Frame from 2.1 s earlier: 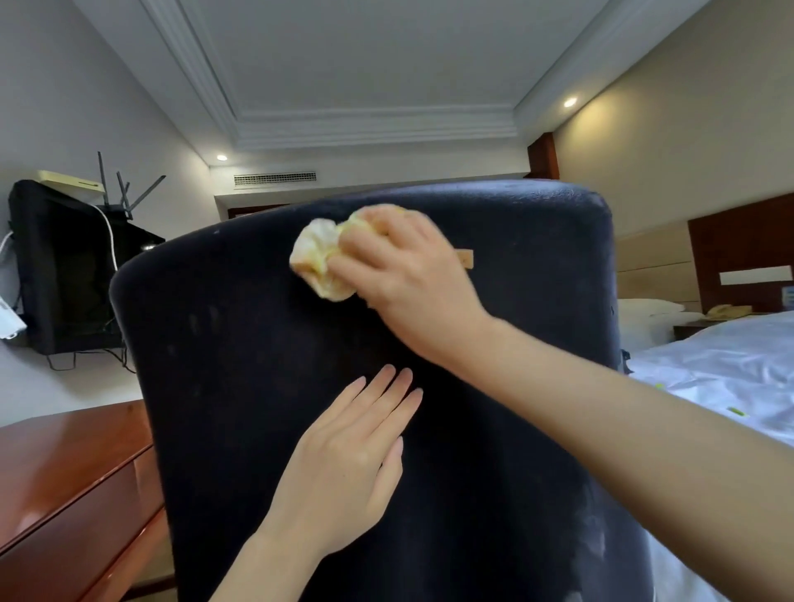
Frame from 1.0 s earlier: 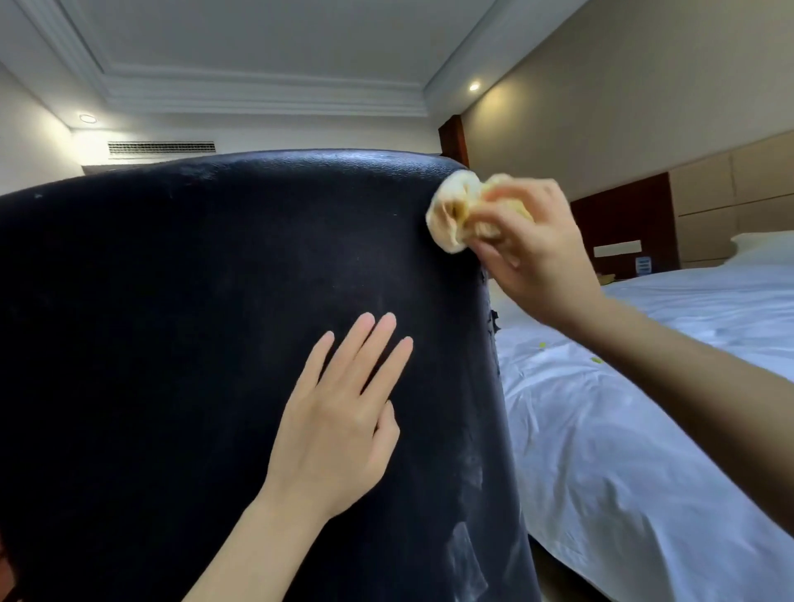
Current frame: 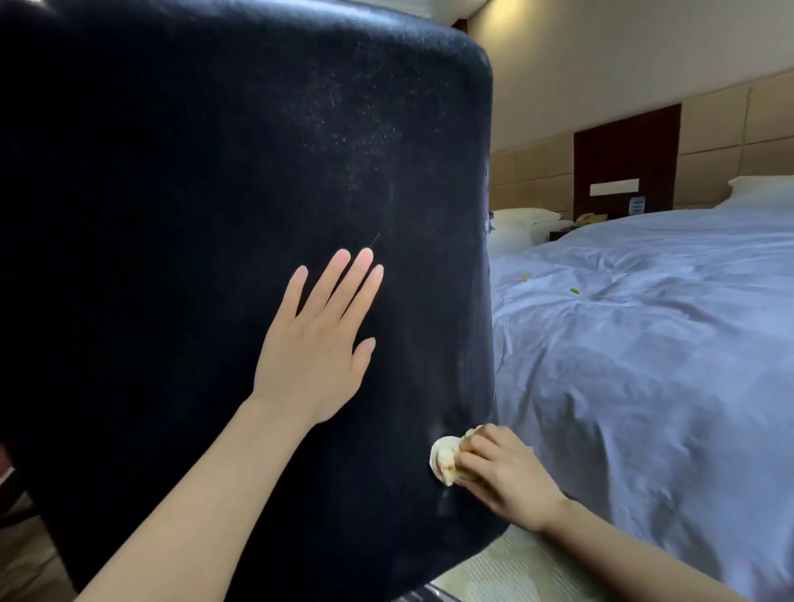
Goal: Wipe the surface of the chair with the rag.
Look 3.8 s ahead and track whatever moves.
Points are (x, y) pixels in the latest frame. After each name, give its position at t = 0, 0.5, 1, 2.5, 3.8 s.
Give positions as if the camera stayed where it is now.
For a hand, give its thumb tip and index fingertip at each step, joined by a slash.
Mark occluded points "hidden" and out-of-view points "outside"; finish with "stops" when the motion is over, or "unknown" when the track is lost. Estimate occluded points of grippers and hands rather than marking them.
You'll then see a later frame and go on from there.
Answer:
pale yellow stained rag: (452, 458) (452, 265) (451, 488) (480, 539) (496, 519)
left hand: (363, 333)/(366, 266) (365, 333)/(367, 267) (376, 338)/(374, 272) (403, 452)/(433, 403) (397, 451)/(434, 403)
right hand: (453, 469)/(459, 463) (452, 279)/(460, 260) (449, 507)/(452, 492) (498, 525)/(496, 533) (513, 501)/(512, 502)

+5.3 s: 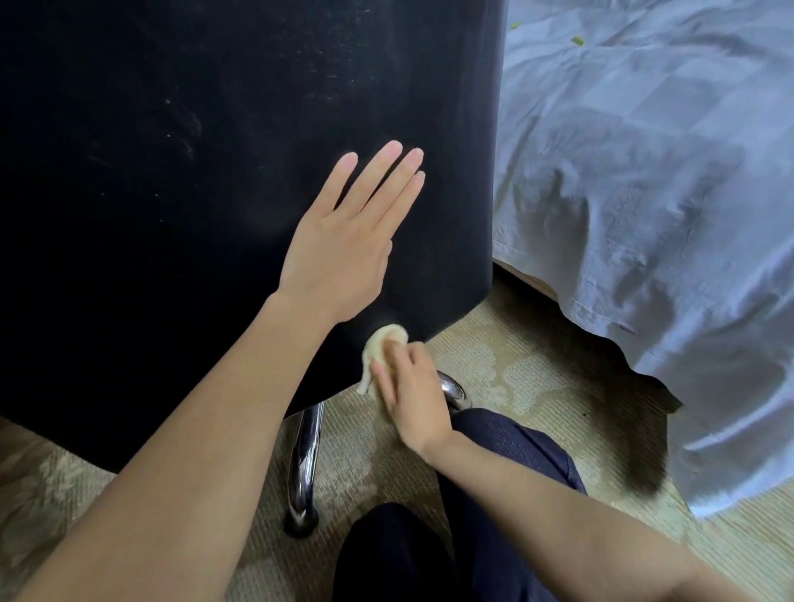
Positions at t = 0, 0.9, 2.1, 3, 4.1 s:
pale yellow stained rag: (383, 351) (401, 23) outside (376, 399) (382, 365)
black leather swivel chair: (236, 137) (236, 137) (7, 14) (70, 98) (70, 98)
left hand: (388, 229)/(417, 160) (387, 258)/(410, 191) (155, 126)/outside (72, 16)/outside (89, 45)/outside
right hand: (378, 360)/(385, 353) (400, 34)/outside outside (393, 395)/(375, 401) (393, 394)/(376, 377)

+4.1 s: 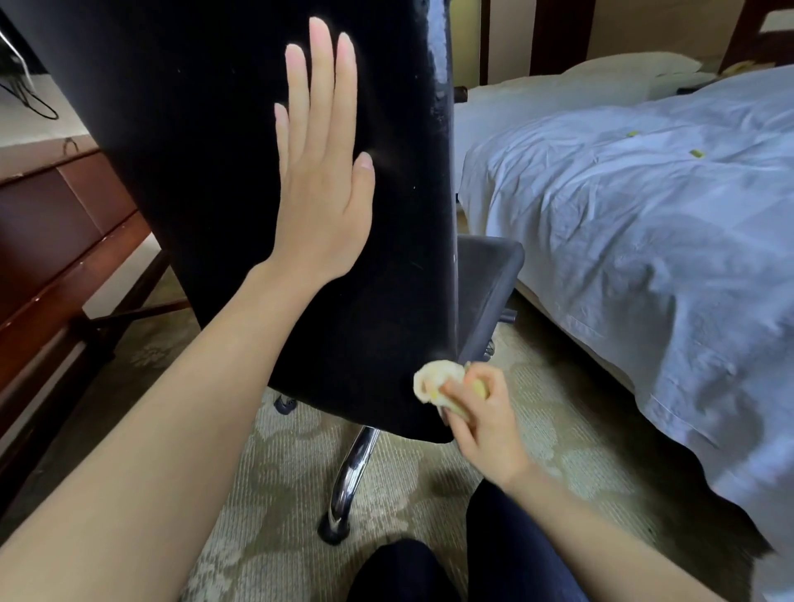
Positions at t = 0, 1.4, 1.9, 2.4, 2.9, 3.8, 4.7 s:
pale yellow stained rag: (444, 384) outside (425, 50) (354, 296) (289, 326) (258, 375) (426, 342)
black leather swivel chair: (298, 174) (298, 174) (293, 159) (328, 216) (320, 259) (311, 281) (311, 281)
left hand: (343, 156)/(329, 42) outside outside (237, 111)/(151, 11) (212, 296)/(169, 256) (177, 310)/(157, 275) (296, 365)/(268, 334)
right hand: (448, 411)/(437, 391) outside (397, 18)/(421, 40) (335, 306)/(358, 298) (286, 340)/(289, 314) (288, 388)/(257, 369) (437, 363)/(418, 339)

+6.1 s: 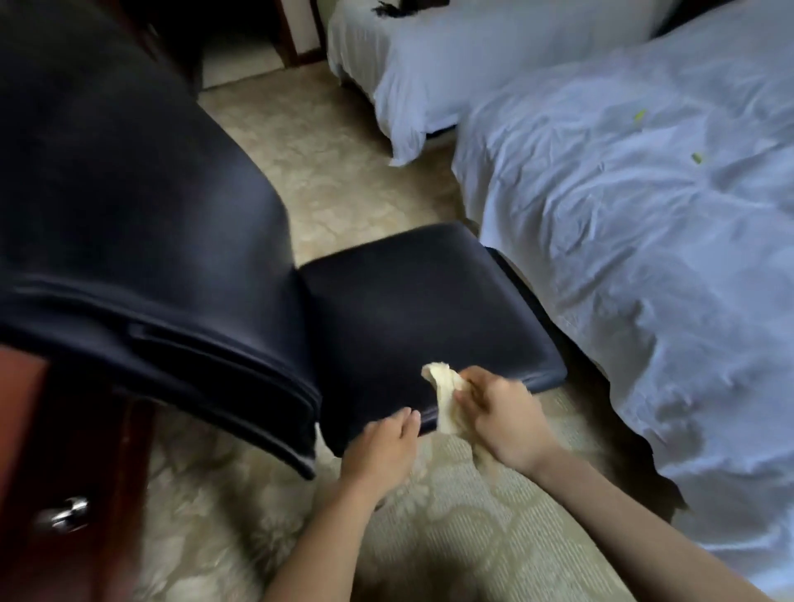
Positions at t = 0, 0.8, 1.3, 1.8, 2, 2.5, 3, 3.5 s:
pale yellow stained rag: (452, 401) outside outside outside (399, 274) outside outside outside
black leather swivel chair: (316, 304) (312, 293) (310, 282) (317, 297) (336, 306) (377, 324) (395, 329) (428, 327)
left hand: (418, 406)/(416, 400) outside outside unknown
right hand: (457, 388)/(453, 389) outside outside outside unknown

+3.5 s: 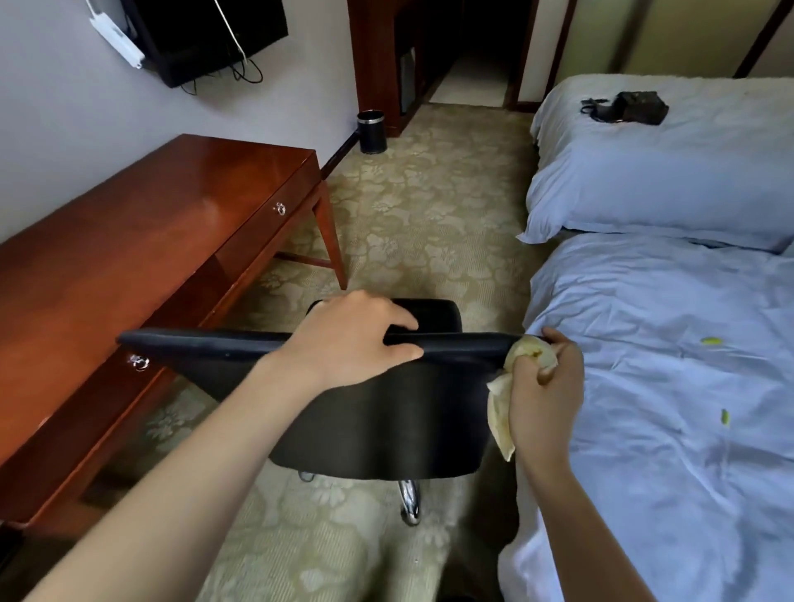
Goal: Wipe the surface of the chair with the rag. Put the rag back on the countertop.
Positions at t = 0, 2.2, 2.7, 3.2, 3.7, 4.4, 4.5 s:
pale yellow stained rag: (516, 379) hidden (506, 110) (498, 65) (466, 46) (451, 8) (448, 3)
black leather swivel chair: (366, 397) (388, 436) (388, 436) (388, 436) hidden hidden hidden
left hand: (428, 341)/(426, 319) (566, 188)/(552, 192) (508, 107)/(491, 111) (493, 54)/(492, 72) (466, 35)/(466, 41) outside outside

